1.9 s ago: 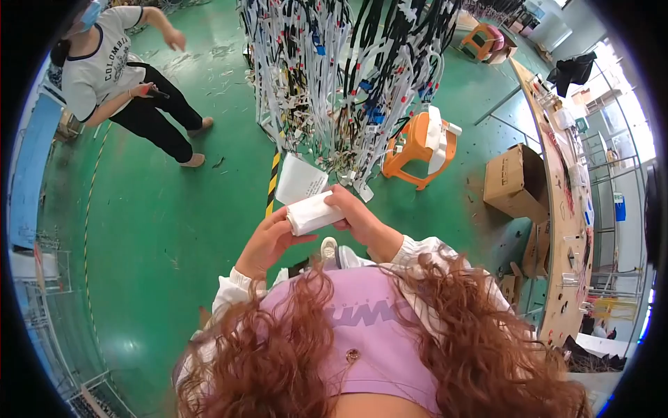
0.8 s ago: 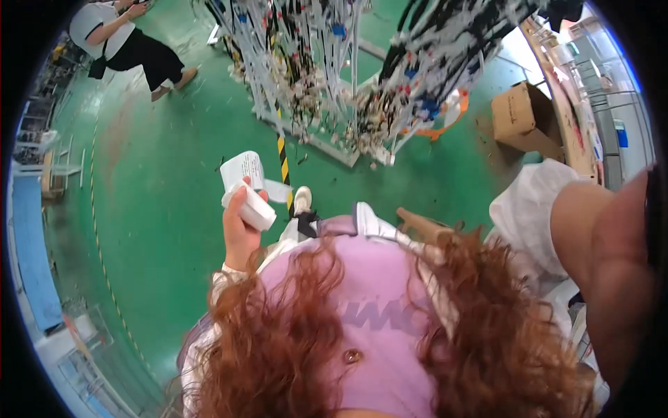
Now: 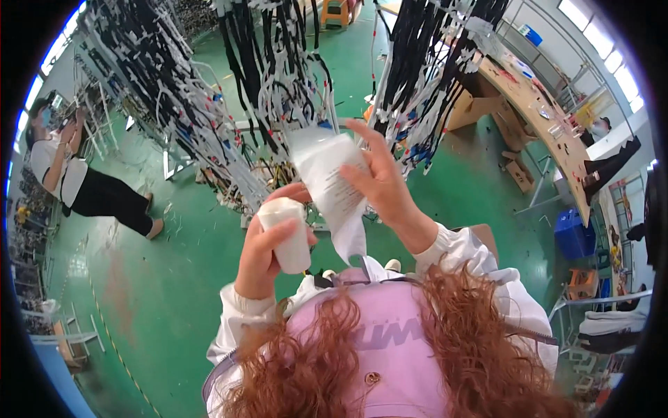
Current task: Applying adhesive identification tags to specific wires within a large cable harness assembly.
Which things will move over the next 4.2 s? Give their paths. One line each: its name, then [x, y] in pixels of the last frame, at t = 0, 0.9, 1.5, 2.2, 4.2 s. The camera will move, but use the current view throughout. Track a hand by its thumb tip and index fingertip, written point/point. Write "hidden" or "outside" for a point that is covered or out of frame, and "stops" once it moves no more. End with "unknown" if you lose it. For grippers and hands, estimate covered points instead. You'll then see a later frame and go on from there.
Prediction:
roll of white labels with trailing strip: [288, 234] [318, 179] [329, 227] [328, 221] [318, 241]
left hand: [294, 226]/[298, 189] [317, 200]/[314, 197] [320, 222]/[320, 216] [323, 212]/[323, 209] [320, 209]/[323, 215]
right hand: [343, 170]/[349, 126] [343, 175]/[338, 155] [333, 209]/[337, 207] [336, 205]/[334, 200] [346, 171]/[338, 169]

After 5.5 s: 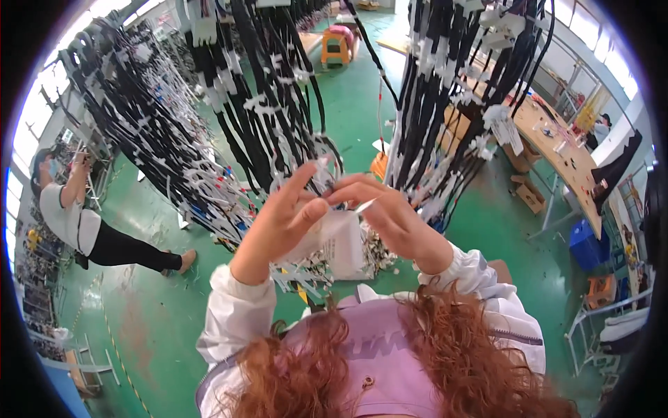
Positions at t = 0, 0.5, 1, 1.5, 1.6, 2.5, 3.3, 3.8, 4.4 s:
roll of white labels with trailing strip: [329, 238] [341, 273] [324, 271] [327, 255] [330, 274] [327, 274] [320, 276] [326, 274] [262, 276]
white adhesive tag: [362, 206] [334, 138] [299, 143] [276, 155] [320, 148] [261, 167] [248, 167] [265, 153] [186, 148]
black harness wire: [323, 188] [318, 175] [315, 174] [312, 173] [316, 186] [302, 201] [294, 198] [299, 197] [203, 186]
left hand: [327, 202]/[323, 165] [335, 216]/[339, 233] [329, 219]/[326, 235] [322, 212]/[318, 223] [326, 230]/[325, 240] [328, 235]/[323, 247] [319, 236]/[321, 249] [322, 234]/[325, 246] [229, 242]/[238, 254]
right hand: [362, 197]/[341, 197] [364, 127]/[338, 108] [319, 133]/[302, 99] [302, 171]/[303, 93] [351, 109]/[315, 91] [266, 120]/[230, 161] [256, 165]/[232, 168] [238, 164]/[240, 175] [296, 146]/[299, 133]

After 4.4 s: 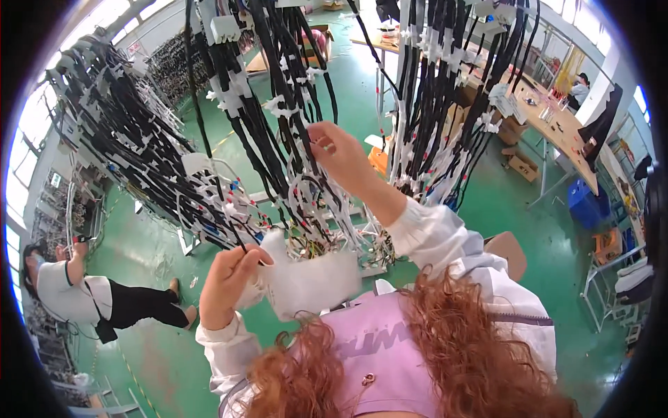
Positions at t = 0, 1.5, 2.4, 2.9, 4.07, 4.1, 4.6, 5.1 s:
roll of white labels with trailing strip: [297, 282] [384, 216] [379, 216] [373, 222] [371, 222] [371, 222] [377, 249] [279, 245]
white adhesive tag: hidden hidden hidden hidden hidden hidden [366, 112] [334, 96]
black harness wire: hidden [337, 201] [341, 201] [337, 205] [341, 207] [341, 206] [349, 196] [360, 159]
left hand: [258, 254]/[268, 265] [355, 211]/[366, 218] [363, 223]/[365, 222] [358, 224]/[361, 227] [361, 229]/[360, 227] [361, 229]/[360, 227] [368, 225]/[352, 234] [383, 228]/[363, 238]
right hand: [311, 147]/[311, 135] [393, 186]/[392, 173] [384, 196]/[386, 199] [375, 206]/[376, 209] [381, 213]/[380, 210] [381, 212]/[380, 210] [410, 95]/[395, 97] [381, 93]/[360, 89]

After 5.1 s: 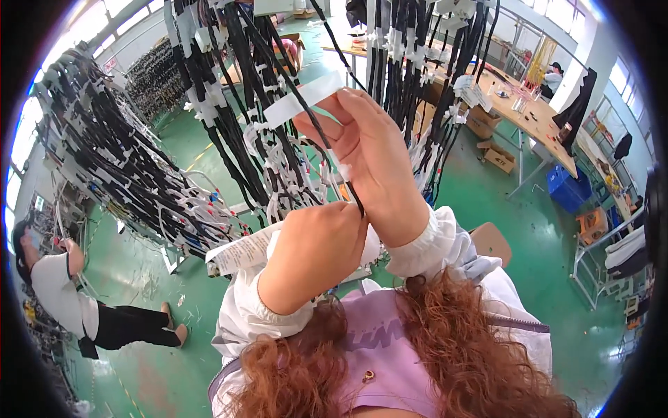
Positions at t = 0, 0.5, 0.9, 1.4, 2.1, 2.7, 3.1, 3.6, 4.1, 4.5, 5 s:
roll of white labels with trailing strip: [261, 249] [260, 250] [256, 252] [249, 272] [254, 275] [331, 268] [264, 298] [240, 299] [224, 277] [341, 257] [365, 196]
white adhesive tag: [304, 99] [296, 102] [302, 106] [290, 126] [259, 146] [233, 145] [159, 171] [146, 172] [209, 139] hidden hidden
black harness wire: [333, 159] [329, 156] [331, 159] [312, 172] [305, 174] [268, 195] [185, 221] [172, 222] [217, 194] hidden hidden
black harness wire: hidden hidden hidden hidden hidden hidden hidden [245, 135] [369, 179] [358, 183] [319, 181]
left hand: [361, 224]/[342, 235] [358, 226]/[348, 230] [356, 226]/[343, 232] [347, 245]/[327, 257] [350, 239]/[330, 253] [312, 273]/[295, 282] [228, 289]/[229, 304] [205, 284]/[210, 301] [197, 280]/[196, 289] [345, 253]/[329, 238] [336, 183]/[349, 192]
right hand: [348, 94]/[328, 91] [353, 90]/[331, 91] [363, 99]/[340, 97] [294, 69]/[222, 143] [264, 75]/[220, 161] [337, 71]/[285, 94] [256, 182]/[254, 170] [248, 143]/[254, 132] [380, 209]/[372, 228] [379, 254]/[381, 267] [399, 201]/[394, 193]

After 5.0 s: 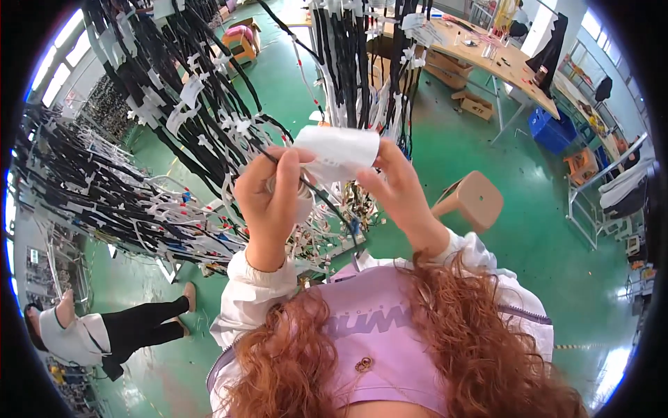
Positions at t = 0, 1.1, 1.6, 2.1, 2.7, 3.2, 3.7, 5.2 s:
roll of white labels with trailing strip: [324, 162] [321, 190] [324, 182] [332, 171] [332, 180] [330, 181] [327, 182] [231, 287]
white adhesive tag: hidden hidden [317, 149] [269, 62] [245, 62] [252, 66] [212, 95] [100, 191]
black harness wire: [269, 157] [286, 147] [287, 149] [281, 108] [278, 97] [274, 107] [263, 119] [142, 241]
left hand: [288, 155]/[304, 162] [312, 164]/[309, 170] [311, 166]/[303, 179] [317, 145]/[303, 165] [313, 152]/[304, 159] [318, 164]/[298, 182] [318, 170]/[298, 190] [192, 292]/[200, 303]
right hand: [362, 160]/[357, 154] [326, 156]/[331, 144] [325, 134]/[332, 131] [305, 44]/[297, 48] [287, 41]/[275, 50] [292, 36]/[257, 47] [209, 41]/[180, 117] [215, 105]/[223, 87]

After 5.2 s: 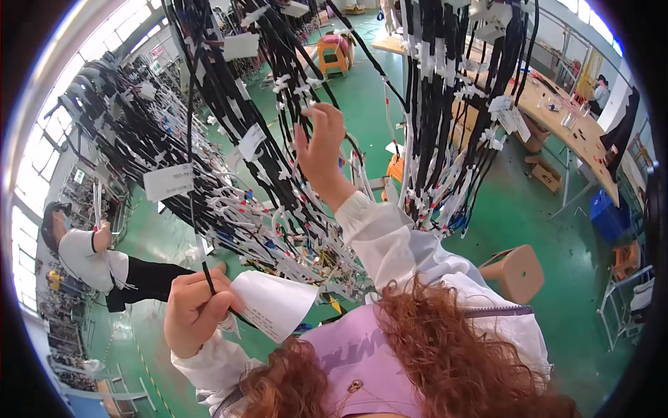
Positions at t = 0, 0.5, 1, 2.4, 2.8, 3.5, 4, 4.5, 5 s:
roll of white labels with trailing strip: [266, 303] [266, 298] [257, 294] [298, 244] [280, 258] [216, 280] [260, 332] [265, 295] [254, 331]
bunch of black wires with connectors: [310, 102] [322, 104] [389, 153] [303, 115] [322, 111] [350, 175] [406, 222] [440, 236] [428, 224]
bundle of tagged black wires: [256, 157] [256, 157] [256, 157] [278, 167] [265, 179] [192, 208] [245, 175] stops
left hand: [231, 296]/[234, 306] [233, 289]/[236, 300] [223, 284]/[226, 296] [312, 180]/[292, 203] [291, 200]/[275, 223] [220, 227]/[206, 247] [254, 336]/[238, 326] [267, 275]/[252, 278] [246, 329]/[235, 326]
right hand: [298, 125]/[309, 110] [316, 111]/[313, 116] [418, 161]/[378, 183] [287, 142]/[302, 118] [309, 131]/[320, 114] [354, 200]/[352, 209] [421, 252]/[413, 269] [453, 269]/[435, 268] [438, 278]/[428, 257]

